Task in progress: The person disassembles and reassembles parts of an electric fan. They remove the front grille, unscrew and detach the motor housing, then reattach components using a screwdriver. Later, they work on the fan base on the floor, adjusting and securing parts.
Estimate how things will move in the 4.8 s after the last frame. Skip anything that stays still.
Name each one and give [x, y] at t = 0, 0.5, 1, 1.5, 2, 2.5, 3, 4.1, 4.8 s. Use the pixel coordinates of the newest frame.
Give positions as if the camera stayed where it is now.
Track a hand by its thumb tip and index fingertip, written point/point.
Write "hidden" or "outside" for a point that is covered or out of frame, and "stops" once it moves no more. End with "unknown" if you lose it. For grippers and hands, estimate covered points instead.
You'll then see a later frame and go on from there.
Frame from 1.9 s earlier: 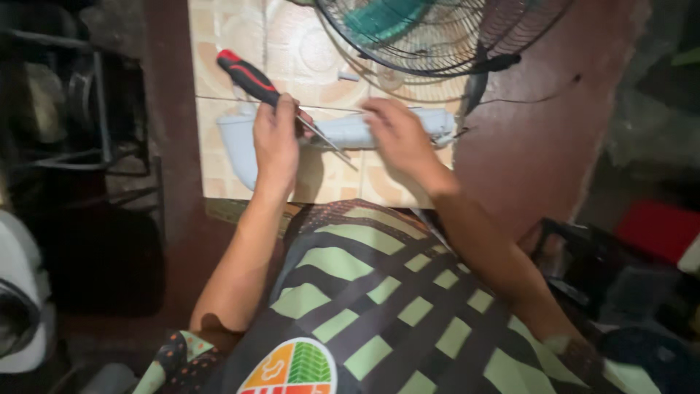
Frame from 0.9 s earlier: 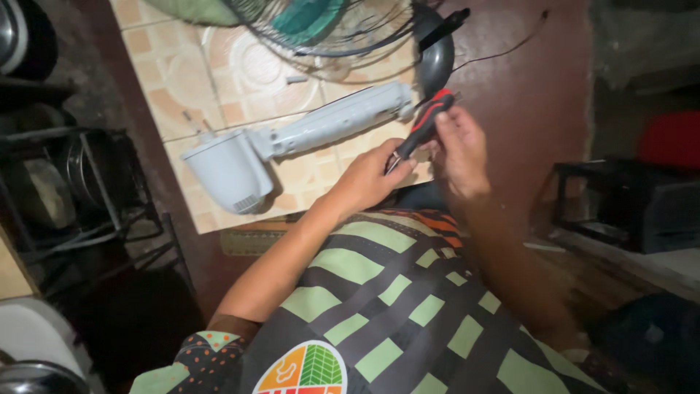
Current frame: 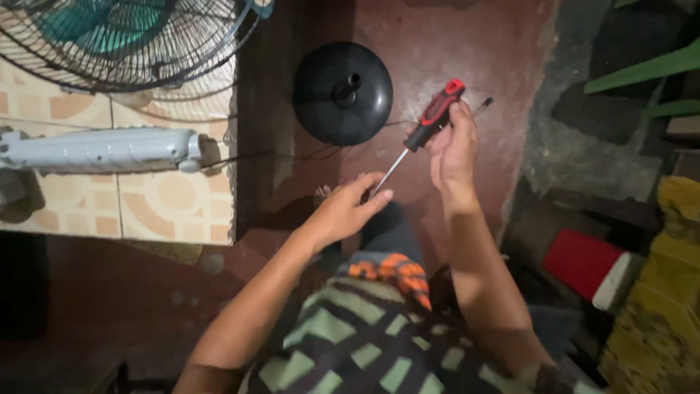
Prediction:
red and black screwdriver: [418, 138] [381, 121] [345, 97] [333, 92] [319, 111] [344, 130] [371, 133] [386, 100] [376, 91]
black round fan base with pole: [343, 94] [343, 94] [303, 60] [307, 72] [295, 73] [285, 74] [331, 69] [374, 68] [338, 47]
black plastic pole collar cover: [343, 95] [343, 95] [343, 95] [343, 95] [343, 95] [321, 72] [368, 61] [411, 101] hidden
left hand: [387, 194]/[384, 175] [319, 115]/[314, 107] [318, 41]/[294, 36] [315, 28]/[275, 3] [306, 48]/[292, 50] [312, 43]/[302, 46] outside [356, 123]/[354, 78] [277, 60]/[293, 23]
right hand: [460, 105]/[443, 102] [400, 92]/[388, 96] [361, 68]/[348, 71] [342, 54]/[334, 60] [319, 88]/[316, 88] [348, 107]/[349, 110] [378, 111]/[378, 108] [380, 74]/[383, 74] [375, 63]/[381, 57]

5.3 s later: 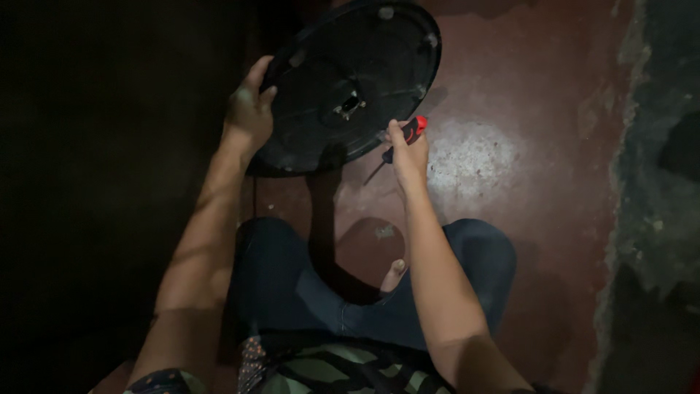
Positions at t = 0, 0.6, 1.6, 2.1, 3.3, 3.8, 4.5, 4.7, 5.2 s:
red and black screwdriver: [396, 148] [381, 152] [391, 71] [369, 93] [374, 258] [349, 254] [360, 230] [367, 213] [360, 209]
black round fan base with pole: [346, 93] [346, 91] [349, 80] [358, 98] [368, 155] [349, 162] stops
black plastic pole collar cover: hidden hidden hidden hidden [370, 145] [360, 163] [355, 170] [354, 165] [349, 162]
left hand: [270, 87]/[269, 57] [278, 80]/[276, 47] [288, 70]/[284, 37] [304, 105]/[304, 72] [372, 70]/[353, 53] [377, 136]/[354, 121] [343, 177]/[340, 146] [337, 179]/[335, 176] [343, 164]/[342, 160]
right hand: [393, 124]/[394, 128] [369, 140]/[382, 130] [390, 22]/[378, 40] [347, 22]/[368, 40] [405, 211]/[402, 221] [372, 225]/[364, 231] [376, 191]/[369, 200] [384, 175]/[373, 179] [376, 166]/[366, 170]

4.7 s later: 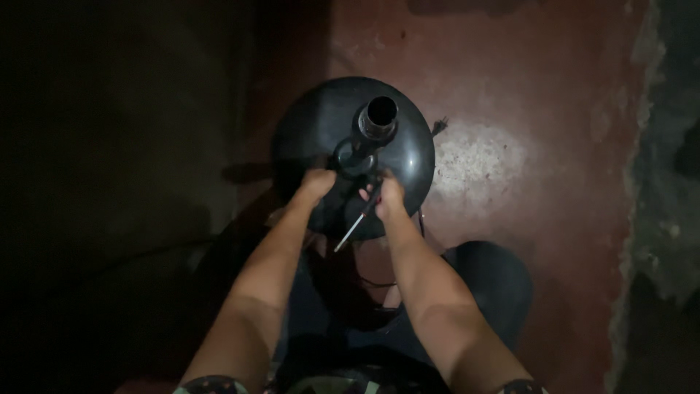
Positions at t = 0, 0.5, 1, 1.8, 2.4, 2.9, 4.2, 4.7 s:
red and black screwdriver: [369, 206] [361, 201] [363, 200] [367, 201] [408, 148] hidden hidden hidden
black plastic pole collar cover: [354, 156] [350, 153] [350, 152] [354, 160] [347, 161] [304, 163] [298, 168] [298, 167]
left hand: [337, 171]/[335, 168] [343, 156]/[342, 152] [343, 152]/[340, 148] [341, 154]/[344, 156] [313, 147]/[322, 144] [255, 140]/[271, 132] [260, 153]/[278, 140] [263, 152]/[279, 141]
right hand: [385, 166]/[374, 170] [377, 157]/[367, 161] [375, 162]/[373, 162] [380, 164]/[379, 161] [402, 139]/[405, 143] [358, 181]/[359, 169] [359, 195]/[362, 182] [338, 183]/[336, 163]

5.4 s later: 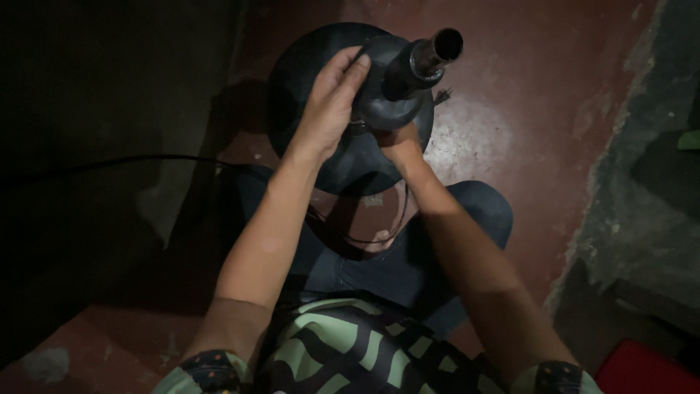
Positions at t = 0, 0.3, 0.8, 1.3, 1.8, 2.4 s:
right hand: [370, 124]/[371, 105] [389, 129]/[378, 100] [379, 120]/[378, 102] [397, 117]/[397, 93] [401, 112]/[400, 96] [366, 137]/[364, 126]

